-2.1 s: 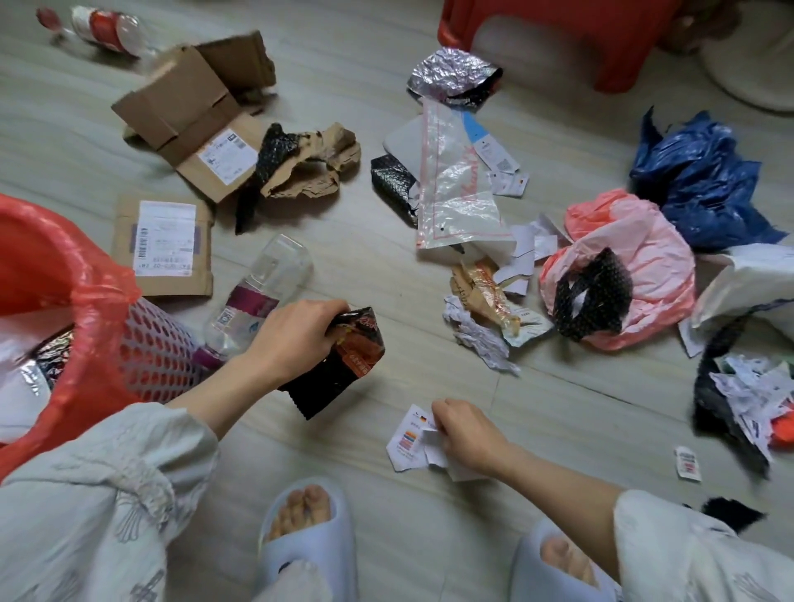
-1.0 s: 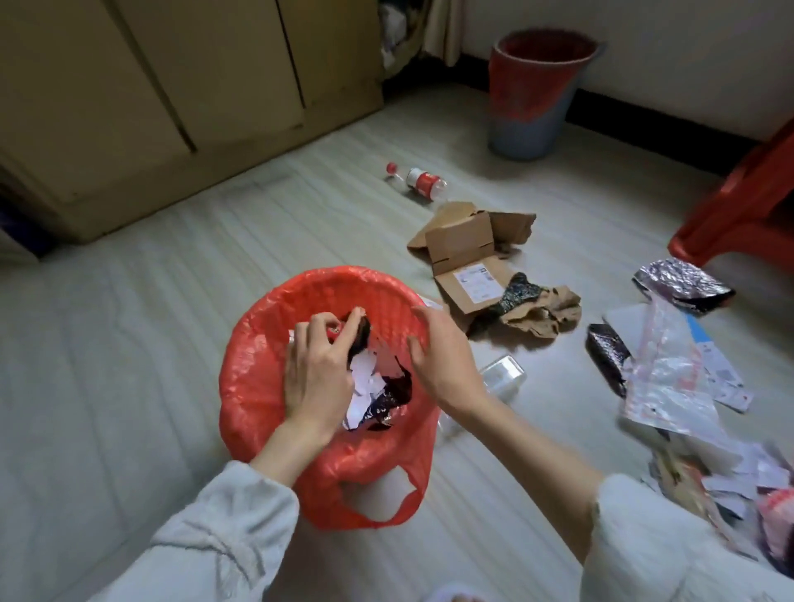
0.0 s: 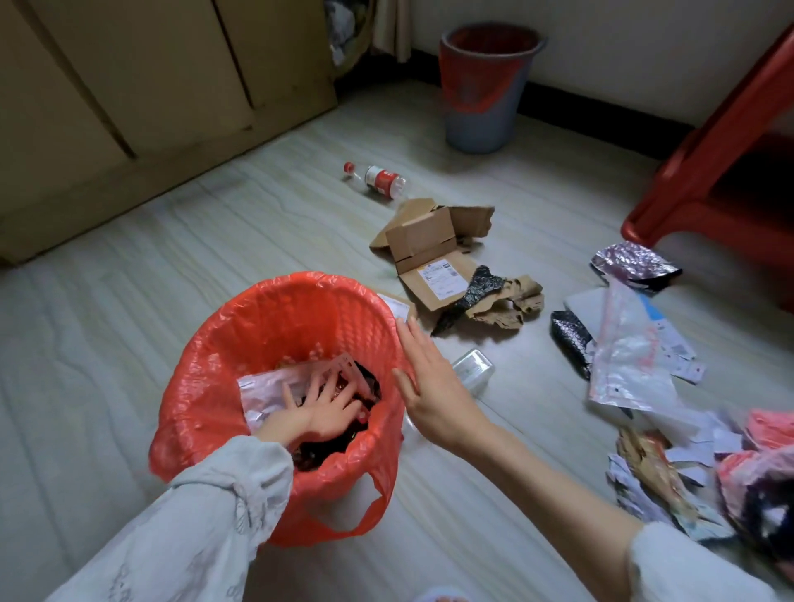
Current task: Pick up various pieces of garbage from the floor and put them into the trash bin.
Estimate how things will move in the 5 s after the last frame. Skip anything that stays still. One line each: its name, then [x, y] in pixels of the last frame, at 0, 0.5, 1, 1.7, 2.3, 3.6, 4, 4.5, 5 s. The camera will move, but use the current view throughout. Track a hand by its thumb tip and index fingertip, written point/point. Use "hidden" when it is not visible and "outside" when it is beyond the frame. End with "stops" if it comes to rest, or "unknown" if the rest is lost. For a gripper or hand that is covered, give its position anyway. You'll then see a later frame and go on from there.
left hand: [357, 398]/[354, 375] [654, 403]/[644, 327] unknown
right hand: [391, 363]/[396, 309] outside/[786, 364] unknown

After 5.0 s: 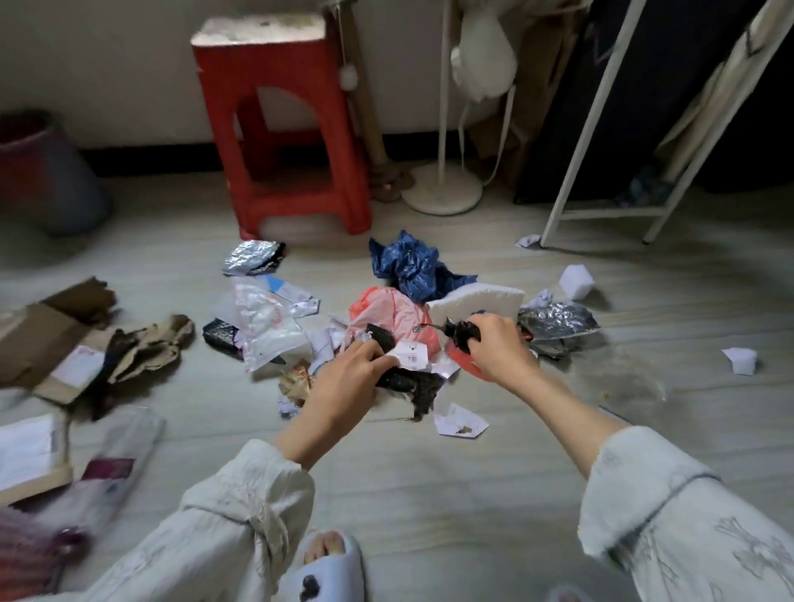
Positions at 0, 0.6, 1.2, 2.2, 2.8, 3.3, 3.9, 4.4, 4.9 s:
black bubble wrap scrap with crumpled paper: [397, 379] outside outside outside stops
black plastic strip: [463, 334] [29, 286] outside outside stops
bunch of paper labels and black wrap: [412, 366] outside outside outside stops
orange plastic scrap: [464, 360] [64, 343] outside hidden hidden hidden hidden hidden hidden
clear plastic bag with red print: [267, 325] [267, 325] [267, 325] [267, 325] [267, 325] [267, 325] [249, 347] [265, 384] [269, 382]
left hand: [369, 394]/[391, 372] outside outside outside [155, 403]/[160, 370] [226, 385]/[230, 366] [250, 369]/[250, 368] [252, 387]/[233, 383] [253, 386]/[252, 397]
right hand: [476, 334]/[467, 334] [38, 299]/[34, 306] outside outside [226, 342]/[221, 325] [281, 340]/[294, 323] [271, 354]/[265, 352] [279, 393]/[270, 396] [267, 374]/[268, 371]

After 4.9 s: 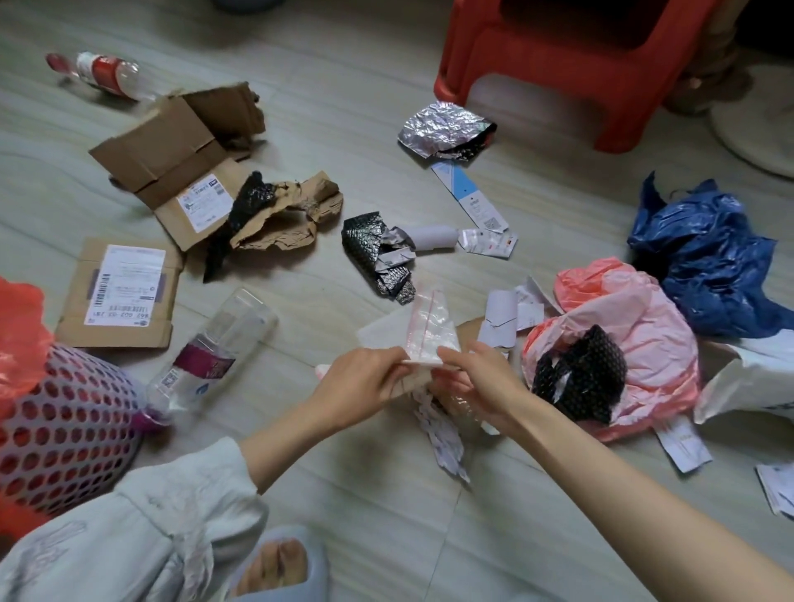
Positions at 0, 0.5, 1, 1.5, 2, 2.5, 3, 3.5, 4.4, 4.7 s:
clear plastic bag with red print: [419, 345] [414, 370] [408, 363] [402, 348] [353, 331] outside outside outside outside outside
left hand: [409, 360]/[398, 369] [398, 341]/[391, 324] [385, 340]/[396, 331] [396, 323]/[387, 314] [335, 345]/[311, 319] outside outside [4, 397]/[20, 374] outside outside
right hand: [433, 351]/[435, 348] [438, 357]/[438, 354] [420, 355]/[429, 320] [417, 357]/[416, 337] [368, 317]/[366, 304] outside outside outside outside outside

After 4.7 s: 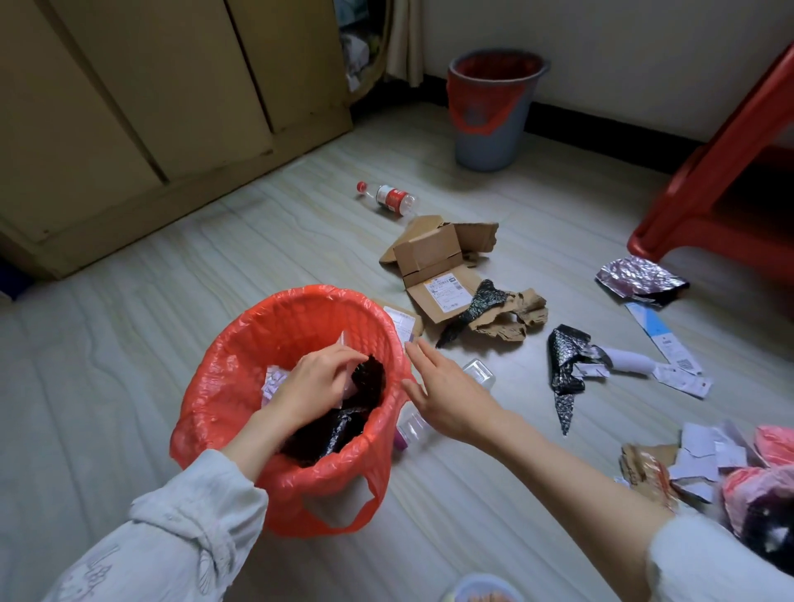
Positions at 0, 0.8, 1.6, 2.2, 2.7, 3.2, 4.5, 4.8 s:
clear plastic bag with red print: [344, 372] [372, 378] hidden hidden hidden hidden hidden hidden
brown cardboard scrap with crumpled wrappers: [649, 472] [649, 472] [626, 479] [628, 474] [637, 467] [617, 446] [288, 365] [299, 393]
bunch of white and greenish paper scraps: [702, 453] [702, 453] [702, 453] [668, 460] [717, 457] [728, 455] [340, 377] [349, 409]
left hand: [344, 368]/[363, 363] [630, 471]/[654, 448] [605, 511]/[616, 497] [634, 486]/[614, 476] [629, 486]/[628, 424] [616, 445]/[599, 427] [350, 401]/[345, 359] [358, 430]/[352, 395]
right hand: [400, 375]/[402, 335] [741, 493]/[727, 453] [713, 528]/[712, 537] [677, 470]/[661, 464] [731, 461]/[725, 452] [746, 463]/[736, 443] [354, 394]/[368, 349] [381, 384]/[386, 335]

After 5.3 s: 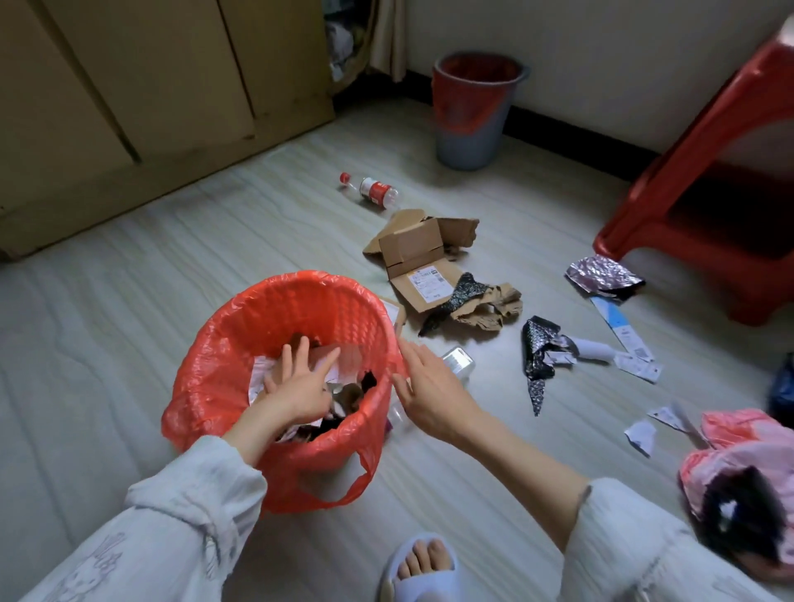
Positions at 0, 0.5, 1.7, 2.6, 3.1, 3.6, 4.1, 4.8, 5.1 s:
pointed black bubble wrap piece: [540, 350] [540, 350] [543, 382] [549, 405] [529, 437] [545, 518] [525, 539] [477, 321] [291, 335]
small white paper scraps: [654, 428] hidden [625, 426] [608, 440] [615, 485] outside outside [538, 381] [376, 337]
left hand: [326, 389]/[338, 343] [540, 366]/[552, 331] [521, 431]/[547, 404] [535, 415]/[551, 387] [531, 433]/[532, 395] [566, 517]/[556, 483] [539, 529]/[535, 507] [497, 319]/[499, 272] [294, 312]/[254, 272]
right hand: [393, 368]/[395, 329] [641, 395]/[635, 373] [629, 470]/[622, 441] [630, 450]/[620, 432] [645, 485]/[636, 479] outside outside [569, 375]/[564, 374] [394, 346]/[391, 349]

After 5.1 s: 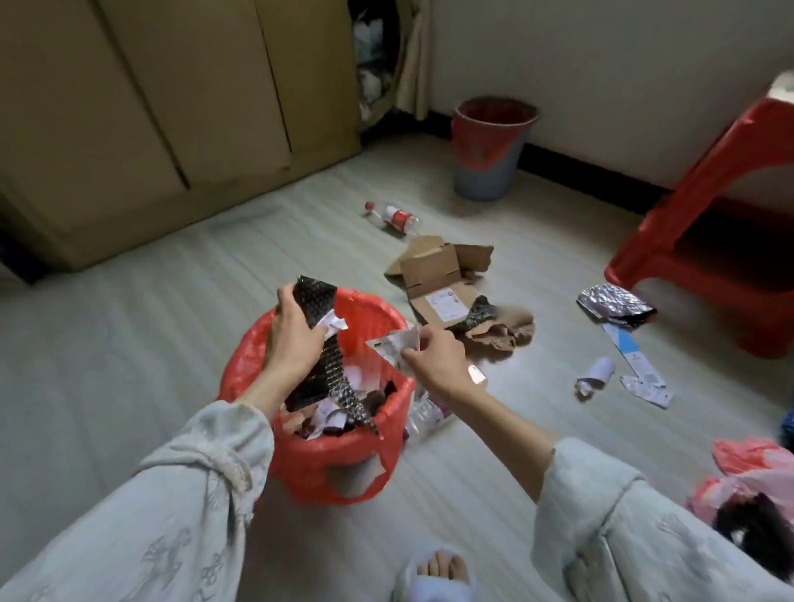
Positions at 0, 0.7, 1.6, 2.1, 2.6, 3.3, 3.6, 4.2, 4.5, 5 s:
pointed black bubble wrap piece: [323, 341] [327, 373] hidden hidden hidden hidden hidden hidden hidden hidden
small white paper scraps: [396, 346] [361, 373] hidden hidden hidden hidden hidden hidden hidden hidden
crumpled black bubble wrap: [754, 531] [754, 531] [754, 531] [768, 546] [740, 546] [756, 578] [735, 572] [736, 577] [727, 587] [741, 589]
pink plastic bag: [751, 487] [751, 487] [751, 487] [751, 487] [751, 487] [777, 514] [754, 514] [744, 517] [744, 518] [757, 527]
left hand: [327, 320]/[296, 286] [365, 400]/[360, 373] outside [729, 568]/outside [712, 537]/[750, 534] [752, 563]/[769, 548] [733, 564]/[779, 539] [725, 556]/[741, 550] [718, 567]/[738, 560] [737, 574]/[757, 567]
right hand: [412, 353]/[409, 356] [390, 379]/[394, 341] outside outside outside outside outside outside outside outside

